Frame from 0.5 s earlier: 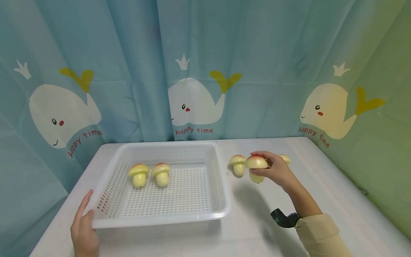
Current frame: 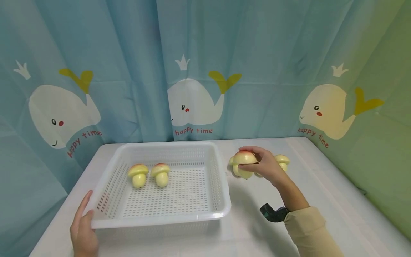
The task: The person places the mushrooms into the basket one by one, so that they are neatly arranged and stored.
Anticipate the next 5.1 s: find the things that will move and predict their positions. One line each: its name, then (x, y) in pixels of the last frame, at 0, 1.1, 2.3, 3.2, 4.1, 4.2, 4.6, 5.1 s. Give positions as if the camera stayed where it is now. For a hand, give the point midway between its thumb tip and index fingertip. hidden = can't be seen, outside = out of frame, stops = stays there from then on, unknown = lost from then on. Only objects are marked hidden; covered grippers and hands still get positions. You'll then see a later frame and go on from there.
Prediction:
yellow toy mushroom: (245, 163) (210, 151) (182, 158) (186, 167) (187, 172) stops
right hand: (239, 158) (204, 146) (177, 154) (180, 165) (182, 170) (182, 170) (182, 170) (183, 165)

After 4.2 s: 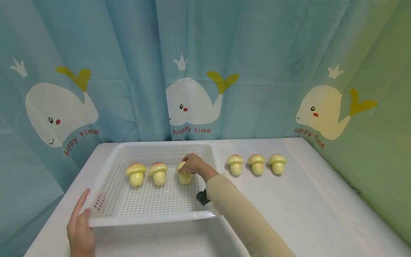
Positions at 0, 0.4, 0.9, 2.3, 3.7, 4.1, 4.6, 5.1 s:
right hand: (180, 169) (180, 170) (181, 164) (213, 145) (235, 158) (234, 159) (231, 160) (230, 161)

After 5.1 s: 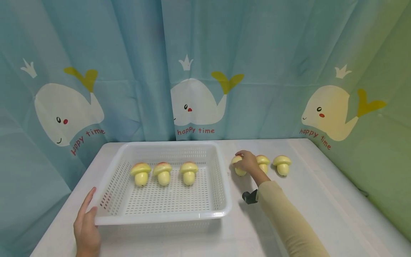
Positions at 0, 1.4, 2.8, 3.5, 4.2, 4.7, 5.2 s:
yellow toy mushroom: (239, 165) (235, 156) (208, 149) (191, 150) (180, 153) (174, 155) (164, 159)
right hand: (235, 161) (231, 150) (202, 143) (185, 145) (174, 148) (168, 150) (158, 154)

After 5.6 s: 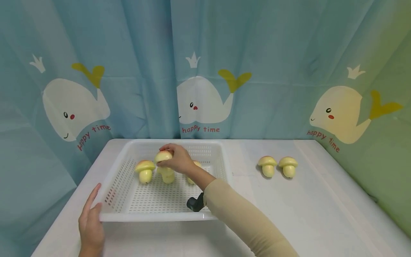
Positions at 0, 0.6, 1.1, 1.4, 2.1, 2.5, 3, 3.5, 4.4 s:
yellow toy mushroom: (164, 163) (153, 175) (152, 182) (151, 185) (148, 187) (147, 189) (145, 191) (145, 194) (144, 195)
right hand: (157, 159) (145, 172) (144, 180) (141, 182) (140, 184) (140, 186) (139, 186) (137, 189) (139, 182)

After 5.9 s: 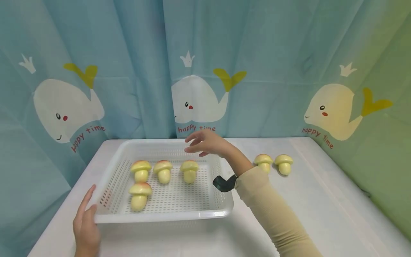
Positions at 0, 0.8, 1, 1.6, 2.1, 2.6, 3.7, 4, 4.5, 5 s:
right hand: (185, 147) (221, 137) (230, 138) (254, 144) (261, 151) (260, 156) stops

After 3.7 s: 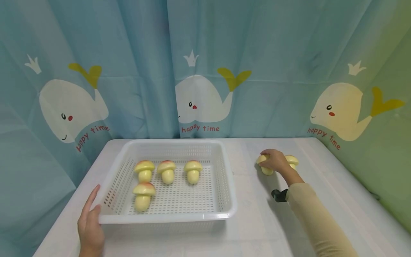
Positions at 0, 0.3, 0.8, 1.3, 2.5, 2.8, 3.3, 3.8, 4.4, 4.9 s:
yellow toy mushroom: (266, 164) (266, 165) (266, 165) (265, 163) (251, 160) (249, 156) (243, 151) (231, 147) (211, 145) (195, 149)
right hand: (261, 159) (261, 160) (263, 159) (262, 157) (248, 153) (246, 150) (241, 145) (228, 141) (207, 139) (190, 143)

